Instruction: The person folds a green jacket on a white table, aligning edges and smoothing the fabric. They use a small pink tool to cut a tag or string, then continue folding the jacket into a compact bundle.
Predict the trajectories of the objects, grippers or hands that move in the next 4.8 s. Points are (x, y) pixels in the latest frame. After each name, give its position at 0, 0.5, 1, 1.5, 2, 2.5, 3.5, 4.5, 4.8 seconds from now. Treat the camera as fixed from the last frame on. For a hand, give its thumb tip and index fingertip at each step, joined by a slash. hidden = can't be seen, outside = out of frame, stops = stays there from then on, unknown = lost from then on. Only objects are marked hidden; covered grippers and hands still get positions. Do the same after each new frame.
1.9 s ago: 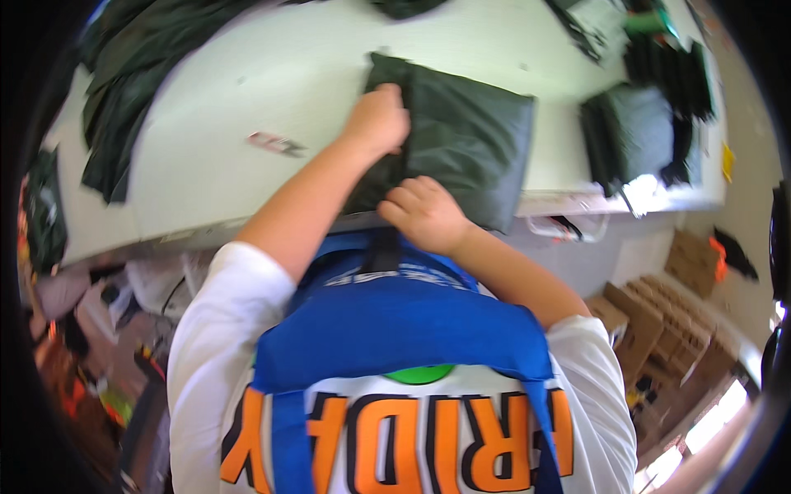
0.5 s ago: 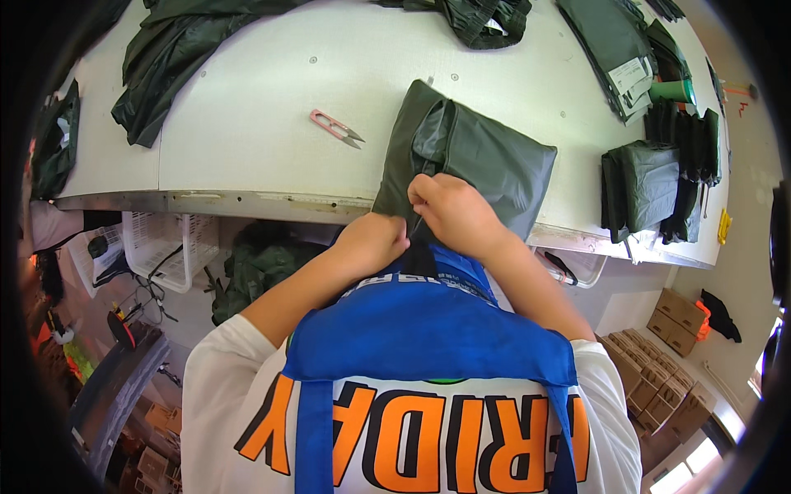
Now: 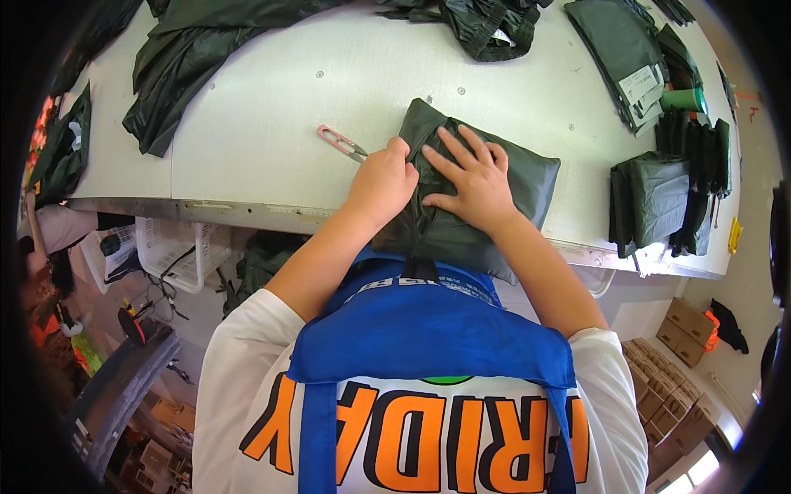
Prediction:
dark green zippered raincoat pouch: (463, 191) (465, 197) (467, 195) (474, 183) (474, 165) (467, 180) (465, 191) stops
left hand: (410, 166)/(403, 155) (444, 167)/(440, 153) (444, 164)/(432, 149) (424, 195)/(420, 184) (422, 217)/(418, 213) (415, 239)/(407, 236) (422, 266)/(409, 261) (433, 150)/(408, 143) (439, 171)/(412, 143)
right hand: (431, 197)/(429, 151) (446, 188)/(444, 149) (437, 245)/(440, 229) (437, 215)/(437, 211) (437, 201)/(436, 198) (442, 170)/(442, 163) (443, 111)/(453, 102) (450, 187)/(451, 171) (459, 163)/(457, 156)

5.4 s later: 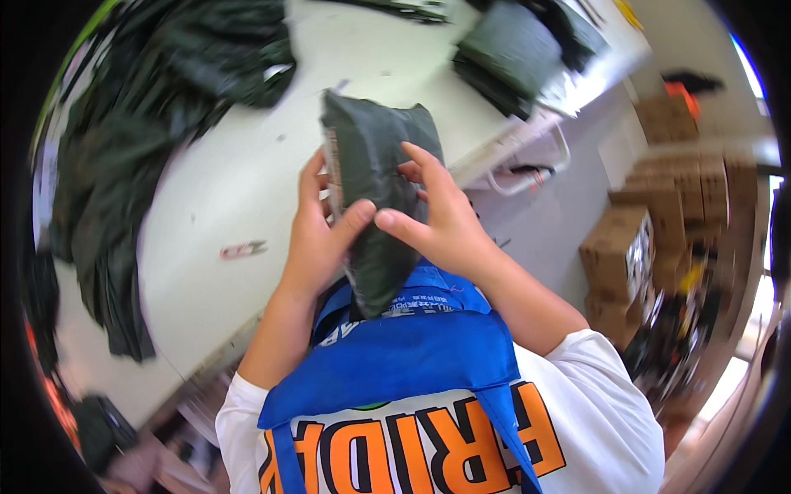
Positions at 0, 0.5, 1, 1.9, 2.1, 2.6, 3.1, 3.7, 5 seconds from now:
dark green zippered raincoat pouch: (381, 191) (517, 276) (522, 134) (500, 126) (500, 126) (500, 126) hidden hidden hidden
white plastic basket: (529, 163) (529, 163) (529, 163) (515, 150) (519, 165) (530, 178) stops
left hand: (369, 206)/(336, 156) (477, 245)/(486, 209) (424, 198)/(426, 167) (401, 207)/(413, 174) (401, 204)/(414, 170) (414, 204)/(429, 175) (411, 312)/(394, 303) (399, 437)/(402, 446) unknown
right hand: (378, 225)/(415, 153) (556, 279)/(563, 270) (556, 152)/(564, 166) (512, 218)/(521, 214) (525, 242)/(534, 237) (507, 293)/(507, 292) (491, 220)/(481, 210) (413, 258)/(406, 253) unknown

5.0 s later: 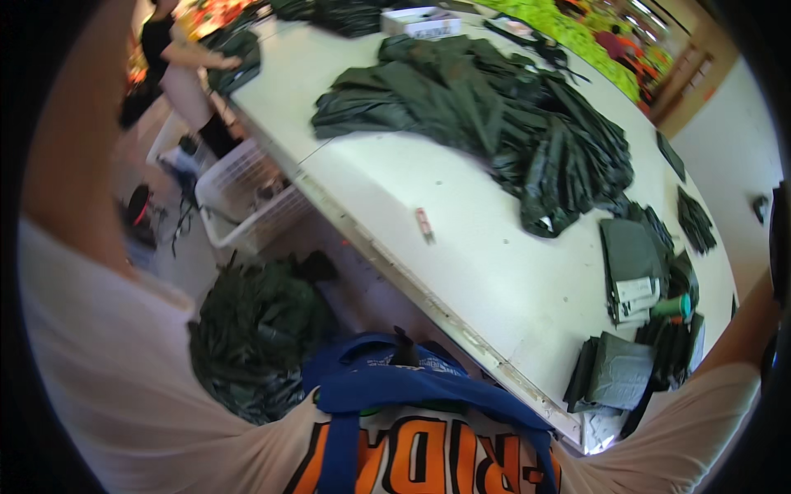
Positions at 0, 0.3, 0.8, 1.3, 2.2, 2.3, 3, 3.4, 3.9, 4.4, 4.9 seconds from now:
green hooded jacket with white mesh lining: hidden (719, 183) (582, 214) (584, 215) (578, 228) (575, 228) (570, 243) (566, 253) (571, 260) (564, 261) (561, 254)
left hand: outside (611, 60)/(631, 55) (462, 242)/(473, 218) (493, 253)/(501, 254) (542, 289)/(556, 264) (542, 290)/(555, 265) (476, 341)/(490, 322) (472, 299)/(478, 301) (460, 293)/(465, 287) (457, 270)/(460, 241) (466, 279)/(462, 261)
right hand: (756, 166)/(759, 142) (744, 288)/(753, 264) (561, 312)/(591, 299) (571, 326)/(569, 317) (576, 288)/(581, 276) (570, 290)/(573, 278) (568, 364)/(571, 346) (565, 374)/(562, 362) (505, 367)/(520, 351) (501, 345)/(513, 331) (543, 289)/(547, 275)

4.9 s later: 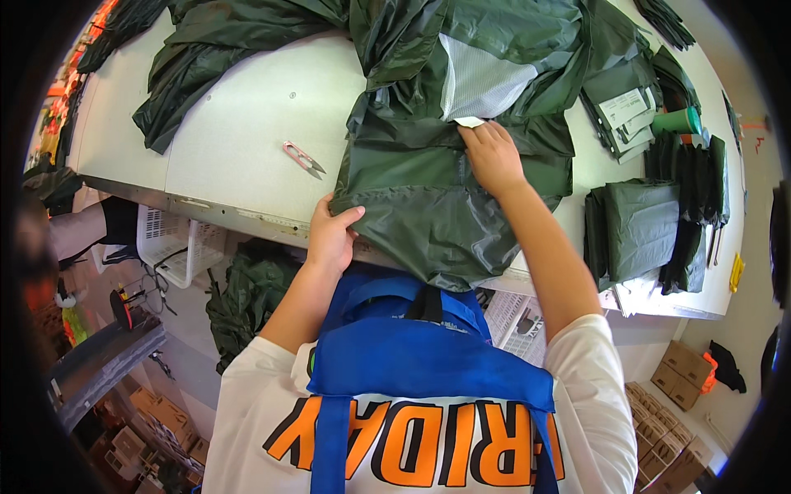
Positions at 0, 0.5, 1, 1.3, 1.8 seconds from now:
left hand: (363, 208)/(348, 186) (477, 230)/(481, 192) (438, 244)/(465, 192) (425, 164)/(435, 131) (451, 223)/(473, 190)
right hand: (471, 149)/(466, 130) (497, 129)/(500, 118) (499, 210)/(500, 184) (474, 203)/(465, 170) (501, 240)/(475, 216)

